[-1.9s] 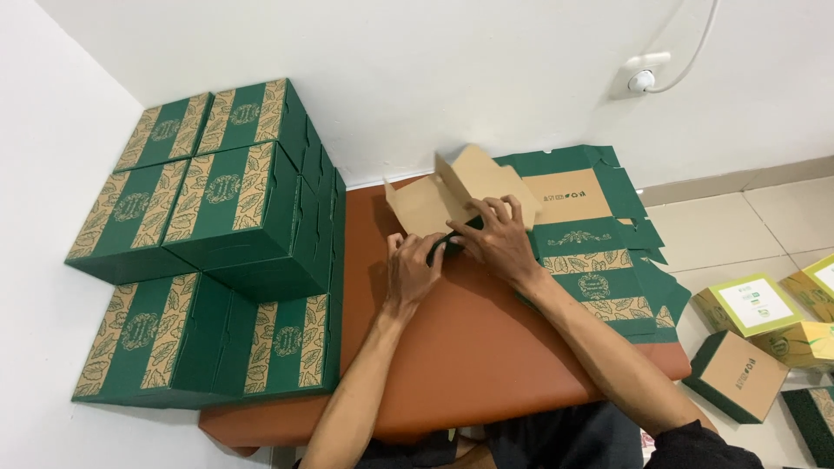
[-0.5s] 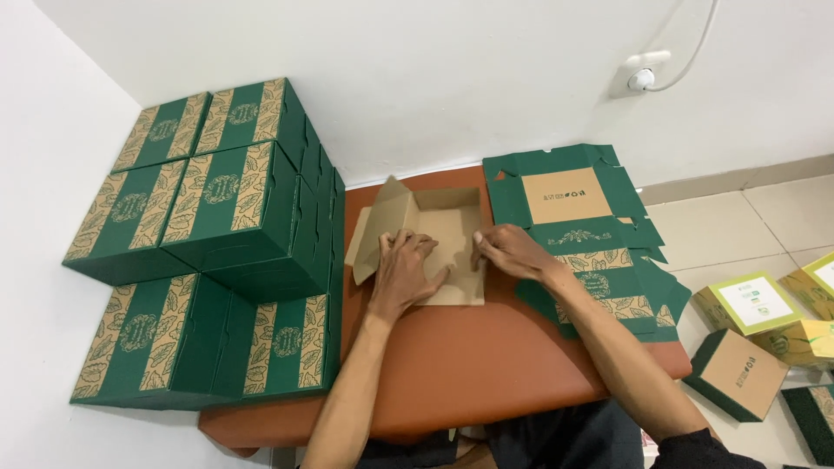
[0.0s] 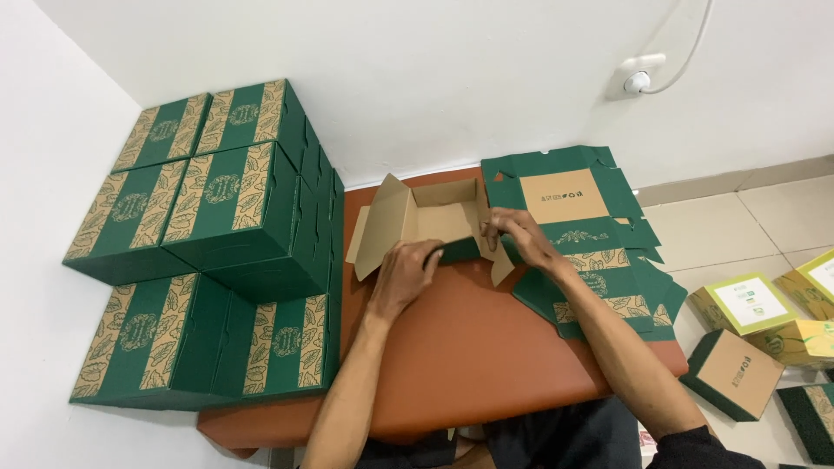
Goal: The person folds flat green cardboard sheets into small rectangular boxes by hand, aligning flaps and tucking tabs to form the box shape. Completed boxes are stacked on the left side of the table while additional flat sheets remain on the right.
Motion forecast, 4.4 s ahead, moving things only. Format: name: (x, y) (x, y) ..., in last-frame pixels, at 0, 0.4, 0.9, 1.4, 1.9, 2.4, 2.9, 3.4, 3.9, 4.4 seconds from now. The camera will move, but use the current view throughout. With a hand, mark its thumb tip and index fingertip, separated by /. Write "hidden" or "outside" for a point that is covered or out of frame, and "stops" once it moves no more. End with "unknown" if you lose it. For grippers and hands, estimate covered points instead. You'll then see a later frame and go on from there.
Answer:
green cardboard box with leaf pattern: (437, 227) (433, 224) (435, 220) (436, 217) (436, 216) (438, 216) (437, 216) (435, 216) (459, 254) (454, 257)
left hand: (437, 252)/(445, 248) (442, 252)/(440, 237) (441, 246)/(443, 225) (396, 242)/(422, 241) (397, 245)/(423, 252) (419, 260)/(428, 250) (428, 238)/(419, 241) (451, 249)/(452, 241) (426, 234)/(426, 245) (386, 227)/(377, 216)
right hand: (490, 210)/(489, 247) (475, 259)/(475, 247) (465, 240)/(477, 234) (462, 239)/(465, 229) (464, 237)/(465, 221) (466, 231)/(469, 223) (463, 238)/(466, 230) (455, 240)/(459, 229) (500, 193)/(493, 189) (483, 206)/(479, 189)

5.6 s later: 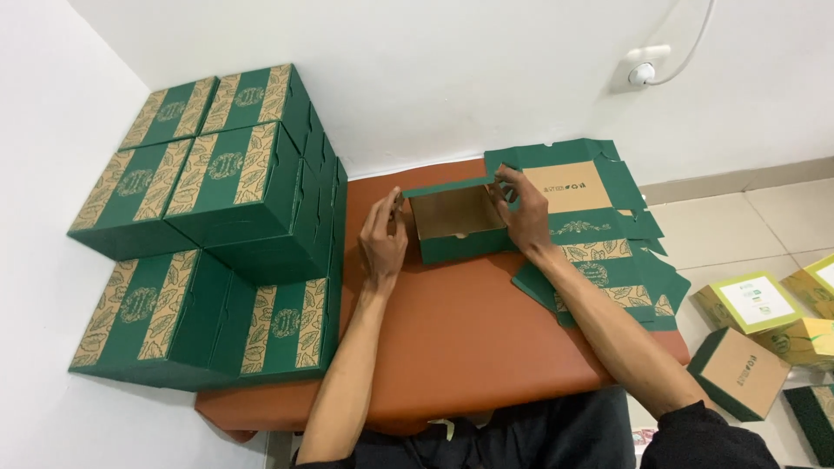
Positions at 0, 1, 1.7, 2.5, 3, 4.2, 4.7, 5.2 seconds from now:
green cardboard box with leaf pattern: (456, 221) (450, 218) (448, 216) (448, 209) (446, 210) (445, 211) (435, 201) (299, 302)
left hand: (396, 207)/(399, 186) (409, 224)/(409, 209) (408, 233)/(407, 210) (431, 228)/(424, 200) (427, 233)/(419, 197) (444, 243)/(414, 189) (452, 236)/(400, 183) (341, 341)/(245, 343)
right hand: (497, 191)/(498, 173) (482, 207)/(486, 187) (485, 221)/(483, 202) (471, 226)/(458, 204) (467, 237)/(456, 208) (465, 226)/(458, 207) (500, 190)/(479, 173) (482, 200)/(477, 184)

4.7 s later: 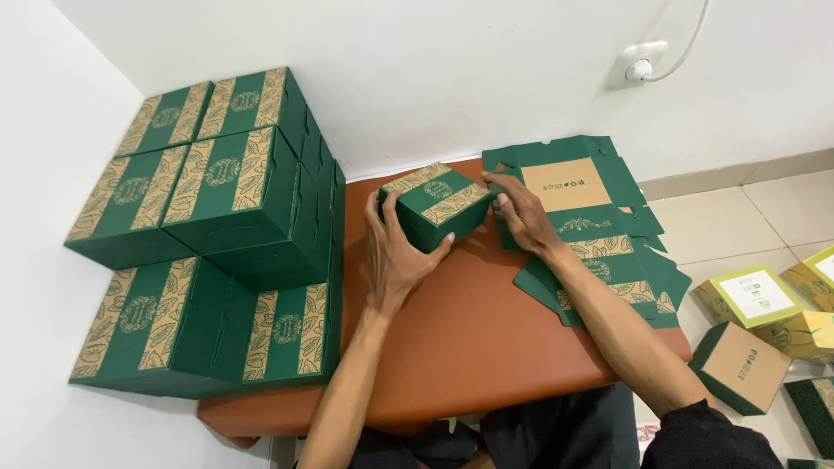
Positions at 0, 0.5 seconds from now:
green cardboard box with leaf pattern: (437, 205) (303, 313)
left hand: (455, 240)/(401, 188) (347, 351)/(249, 356)
right hand: (502, 192)/(481, 175) (484, 202)/(478, 186)

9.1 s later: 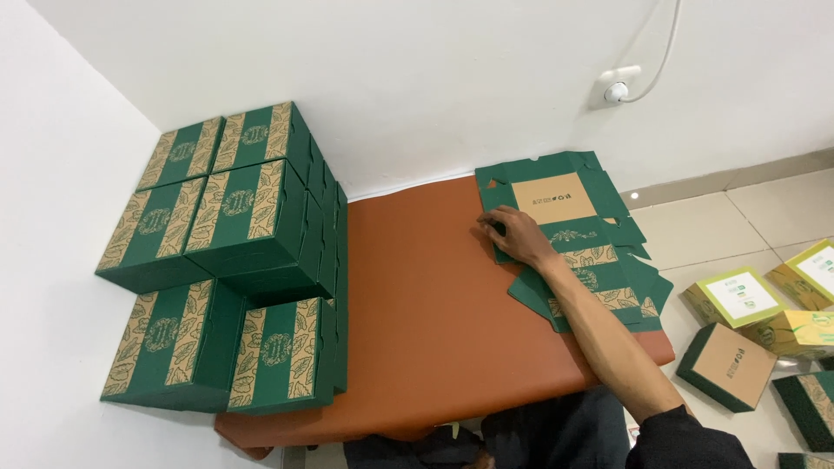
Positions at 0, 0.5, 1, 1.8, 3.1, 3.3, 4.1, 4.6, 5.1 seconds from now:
flat green and brown cardboard sheet: (568, 236) (568, 236) (564, 235) (566, 230) (451, 254) (445, 259) (432, 239) (431, 242) (438, 243)
right hand: (482, 225)/(480, 219) (514, 281)/(493, 238) (510, 242)/(499, 238) (528, 229)/(530, 230) (518, 219)/(524, 221) (504, 222)/(514, 217) (483, 242)/(499, 208) (504, 287)/(494, 258) (468, 302)/(471, 274)

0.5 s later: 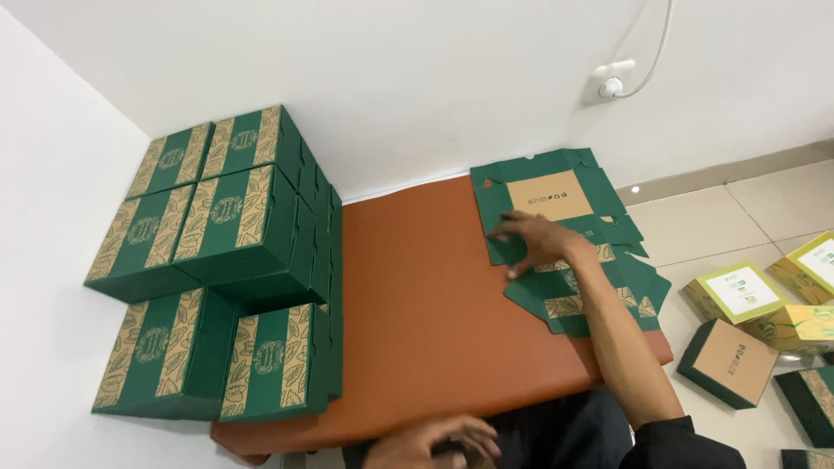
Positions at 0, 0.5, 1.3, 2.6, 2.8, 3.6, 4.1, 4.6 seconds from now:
flat green and brown cardboard sheet: (563, 233) (561, 233) (564, 227) (448, 253) (442, 258) (429, 238) (427, 241) (434, 242)
left hand: (465, 453)/(493, 435) (445, 330)/(443, 317) (446, 339)/(444, 318) (434, 310)/(417, 287) (430, 312)/(418, 291) (429, 320)/(423, 307) (421, 317)/(408, 309) (424, 321)/(417, 293)
right hand: (511, 279)/(490, 236) (507, 240)/(496, 236) (525, 227)/(527, 228) (516, 216)/(522, 218) (502, 220)/(512, 214) (480, 241)/(496, 206) (501, 286)/(492, 257) (466, 302)/(468, 273)

